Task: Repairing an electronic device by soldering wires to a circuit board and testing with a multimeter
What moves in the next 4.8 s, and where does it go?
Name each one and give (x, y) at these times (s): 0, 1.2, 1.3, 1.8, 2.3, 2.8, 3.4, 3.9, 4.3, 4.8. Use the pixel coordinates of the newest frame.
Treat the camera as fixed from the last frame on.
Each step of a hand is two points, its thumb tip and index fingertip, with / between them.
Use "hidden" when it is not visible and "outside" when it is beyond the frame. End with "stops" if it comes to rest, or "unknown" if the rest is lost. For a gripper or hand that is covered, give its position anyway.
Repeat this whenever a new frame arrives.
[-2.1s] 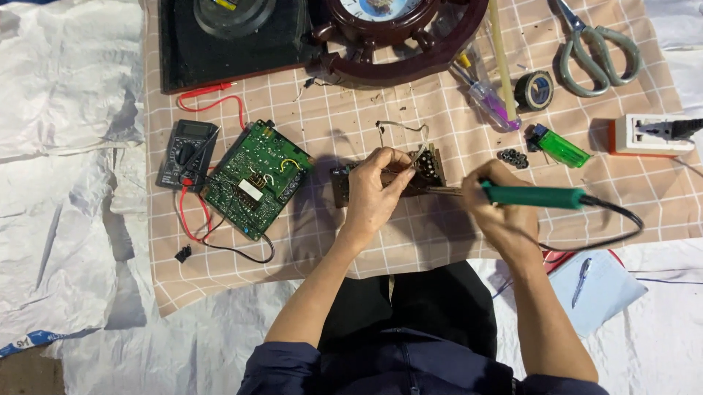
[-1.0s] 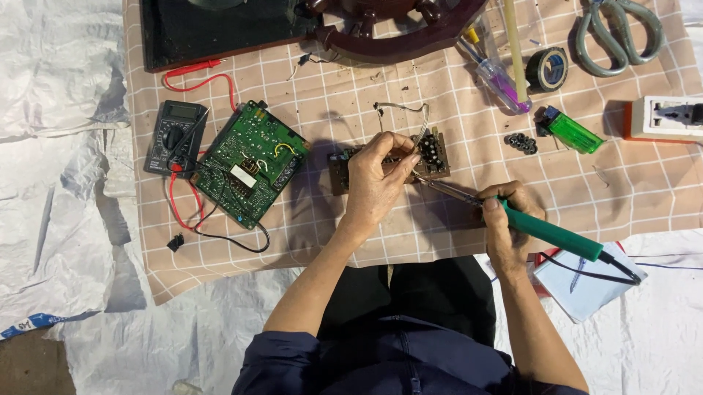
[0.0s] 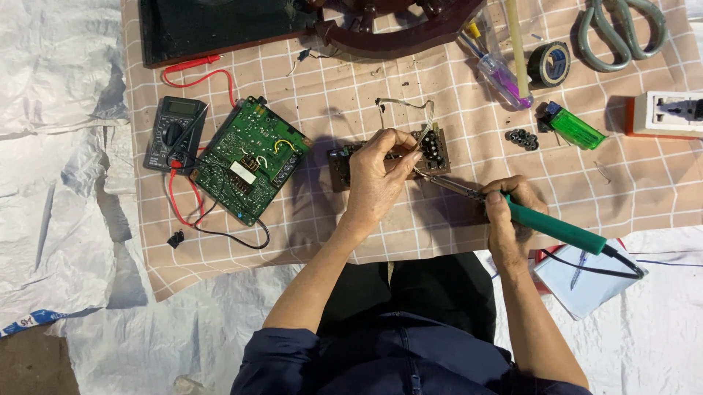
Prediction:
grey ribbon wire: (431, 112) (430, 113) (430, 113) (432, 113) (432, 113) (442, 115) (450, 114) stops

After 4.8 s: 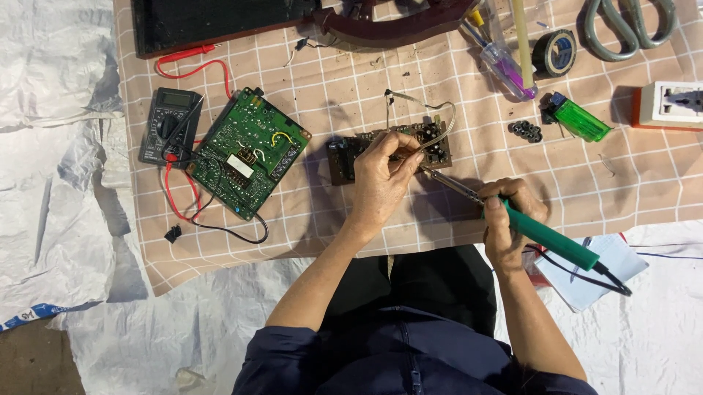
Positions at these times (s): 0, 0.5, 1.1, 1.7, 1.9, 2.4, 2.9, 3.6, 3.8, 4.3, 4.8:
green-handled soldering iron: (524, 224) (478, 260) (454, 267) (443, 267) (441, 267) (433, 267) (436, 267) (445, 264) (424, 264) (446, 266) (636, 180)
right hand: (492, 196)/(485, 196) (452, 230)/(455, 224) (431, 233)/(439, 224) (422, 240)/(431, 230) (419, 235)/(429, 230) (417, 234)/(425, 235) (418, 234)/(425, 233) (424, 228)/(433, 227) (409, 230)/(419, 235) (426, 231)/(434, 233) (600, 143)/(590, 157)

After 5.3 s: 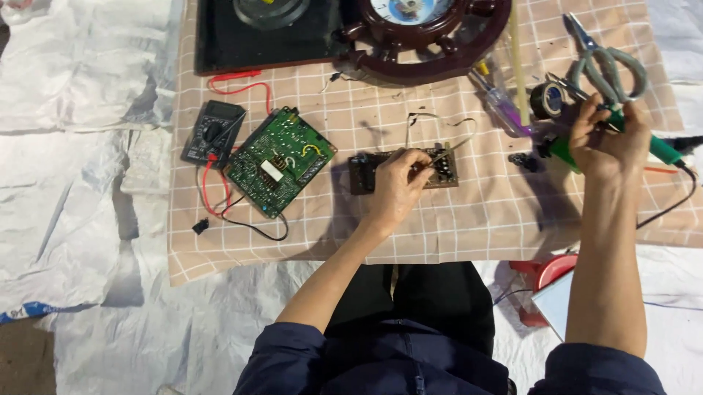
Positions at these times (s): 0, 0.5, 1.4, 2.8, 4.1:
green-handled soldering iron: (626, 127) (635, 137) (605, 145) (578, 142) (578, 142)
grey ribbon wire: (473, 124) (478, 119) (489, 121) (472, 115) (472, 115)
left hand: (433, 170)/(430, 162) (435, 169)/(431, 163) (439, 169)/(436, 163) (165, 227)/(165, 221) (210, 153)/(211, 145)
right hand: (623, 99)/(599, 94) (638, 109)/(619, 101) (599, 136)/(569, 119) (584, 155)/(580, 136) (579, 153)/(575, 137)

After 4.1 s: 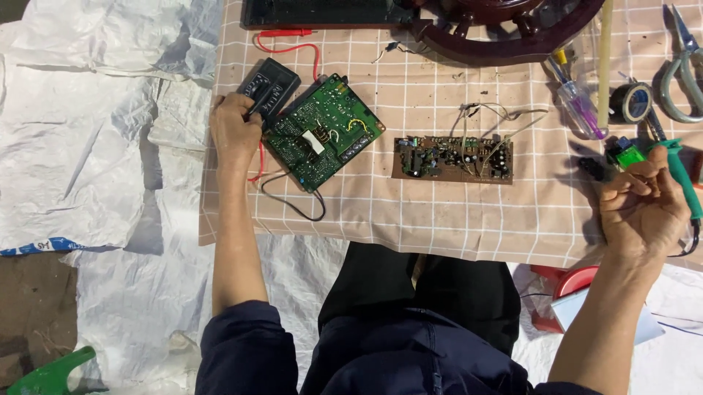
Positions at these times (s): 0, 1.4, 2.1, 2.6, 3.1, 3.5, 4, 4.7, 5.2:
black multimeter test probe: (259, 103) (490, 219) (589, 214) (497, 109) (454, 94) (455, 93) (459, 101) stops
left hand: (250, 117)/(252, 109) (470, 237)/(488, 233) (389, 213)/(380, 182) (382, 180)/(370, 163) (378, 171)/(377, 168) (373, 165)/(366, 155) (372, 163)/(365, 153) (372, 162)/(367, 153) (339, 168)/(334, 159)
right hand: (662, 170)/(661, 150) (482, 249)/(482, 228) (585, 188)/(578, 183) (498, 107)/(507, 77) (453, 80)/(455, 69) (451, 79)/(453, 70) (452, 89)/(453, 73) (455, 95)/(455, 76) (450, 92)/(451, 79)

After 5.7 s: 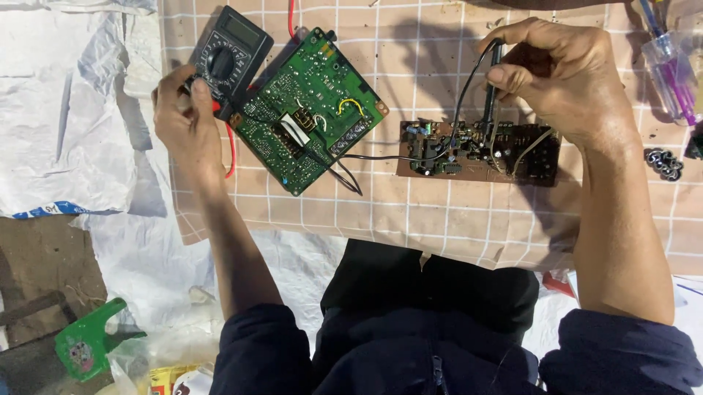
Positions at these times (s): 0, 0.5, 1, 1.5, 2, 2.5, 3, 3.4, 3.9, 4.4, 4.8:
black digital multimeter: (226, 60) (223, 64) (224, 63) (286, 107) (321, 121) (338, 127) (344, 131) (353, 142) stops
left hand: (199, 80)/(193, 69) (229, 89)/(202, 72) (236, 107)/(195, 71) (296, 162)/(247, 131) (309, 167)/(292, 135) (332, 141)/(325, 124) (341, 143)/(343, 132) (345, 152)/(357, 144) (324, 173)/(360, 146) (331, 162)/(361, 147) (334, 158)/(359, 146)

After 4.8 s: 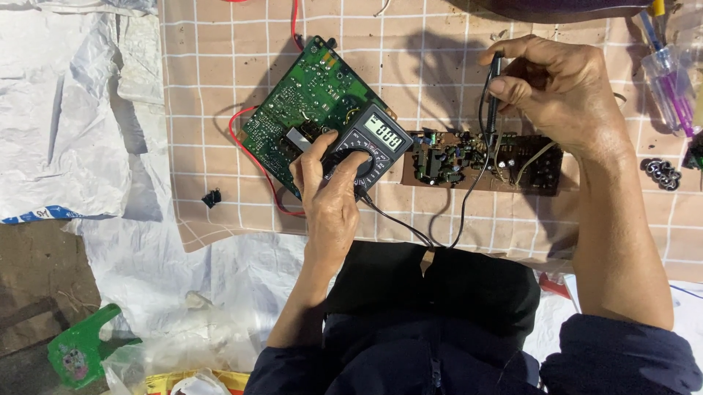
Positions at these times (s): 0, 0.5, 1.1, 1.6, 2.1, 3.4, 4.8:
black digital multimeter: (360, 155) (360, 155) (364, 156) (362, 161) (217, 87) (217, 69) (217, 69)
black multimeter test probe: (493, 94) (494, 95) (493, 96) (489, 95) (491, 94) hidden (237, 86)
left hand: (342, 169)/(368, 158) (344, 169)/(367, 157) (370, 159)/(348, 169) (368, 162)/(350, 169) (210, 92)/(190, 99) (365, 113)/(377, 72) (410, 186)/(416, 170)
right hand: (484, 82)/(484, 64) (485, 83)/(482, 65) (488, 87)/(485, 67) (492, 94)/(493, 64) (500, 90)/(499, 87) (527, 151)/(504, 91) outside

